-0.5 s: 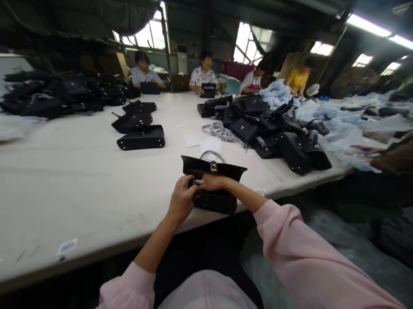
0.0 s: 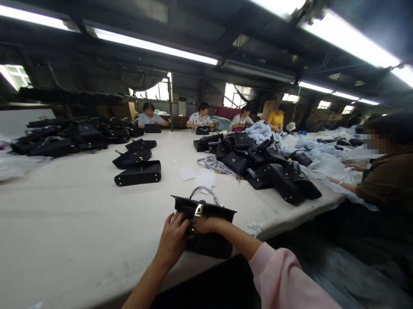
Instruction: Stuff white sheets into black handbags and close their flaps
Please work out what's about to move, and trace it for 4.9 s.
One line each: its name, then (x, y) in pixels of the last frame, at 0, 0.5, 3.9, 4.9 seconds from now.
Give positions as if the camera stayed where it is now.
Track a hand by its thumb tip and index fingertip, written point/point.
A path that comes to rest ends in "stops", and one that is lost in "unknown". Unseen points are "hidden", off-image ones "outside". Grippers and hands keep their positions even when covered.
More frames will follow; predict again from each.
black handbag: (205, 228) (203, 230) (171, 239) (181, 232)
left hand: (188, 229)/(192, 224) (197, 225)/(204, 221) (161, 242)/(159, 245) unknown

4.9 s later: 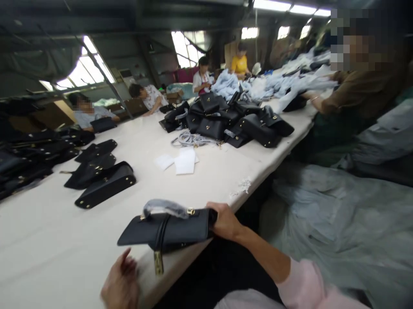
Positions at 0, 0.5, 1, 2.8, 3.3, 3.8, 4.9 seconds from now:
black handbag: (169, 230) (258, 163) hidden hidden hidden hidden hidden
black handbag: (106, 186) (106, 186) (106, 186) (164, 223) (152, 232) (155, 229) (167, 216)
white sheet: (185, 162) (185, 162) (185, 162) (185, 162) (185, 162) (185, 162) (197, 160)
right hand: (208, 220)/(207, 217) (282, 154)/(286, 148) (194, 167)/(195, 162) (194, 229)/(190, 210) (195, 215)/(190, 210) (183, 205)/(176, 197) (194, 165)/(196, 163)

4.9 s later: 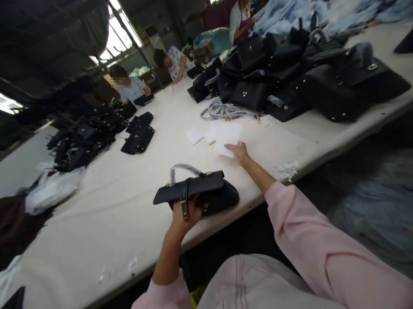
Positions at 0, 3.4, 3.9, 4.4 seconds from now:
black handbag: (199, 194) (205, 221) hidden hidden
white sheet: (228, 138) (240, 155) (228, 152) (232, 156)
right hand: (225, 145)/(227, 143) (220, 187)/(213, 177) (226, 153)/(241, 141) (234, 154)/(248, 141)

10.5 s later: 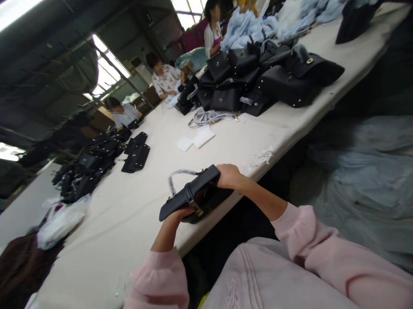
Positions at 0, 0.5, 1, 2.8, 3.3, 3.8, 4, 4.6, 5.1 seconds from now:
black handbag: (194, 196) (192, 200) (196, 194) (228, 181) (250, 119) (274, 50) stops
right hand: (213, 183)/(213, 176) (215, 184)/(211, 181) (217, 179)/(213, 176) (257, 185)/(256, 181) unknown

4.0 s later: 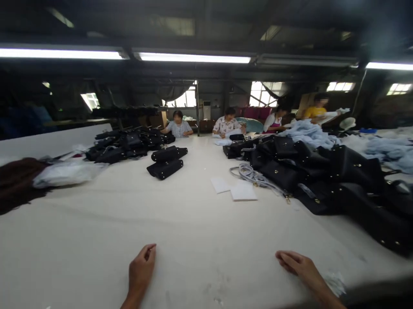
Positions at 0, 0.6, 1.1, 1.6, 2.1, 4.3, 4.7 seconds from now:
black handbag: (165, 168) (165, 168) (164, 169) (166, 185) (167, 220) hidden (214, 203)
black handbag: (169, 154) (169, 154) (169, 154) (169, 154) (169, 154) (195, 230) (193, 226)
left hand: (156, 247)/(157, 245) (149, 218)/(152, 218) (148, 219)/(153, 218) (144, 217)/(148, 218) (137, 218)/(141, 218) unknown
right hand: (281, 253)/(278, 253) (176, 218)/(174, 213) (159, 178)/(158, 173) (168, 200)/(165, 197) (159, 184)/(156, 181) outside/(211, 307) (224, 274)/(229, 246)

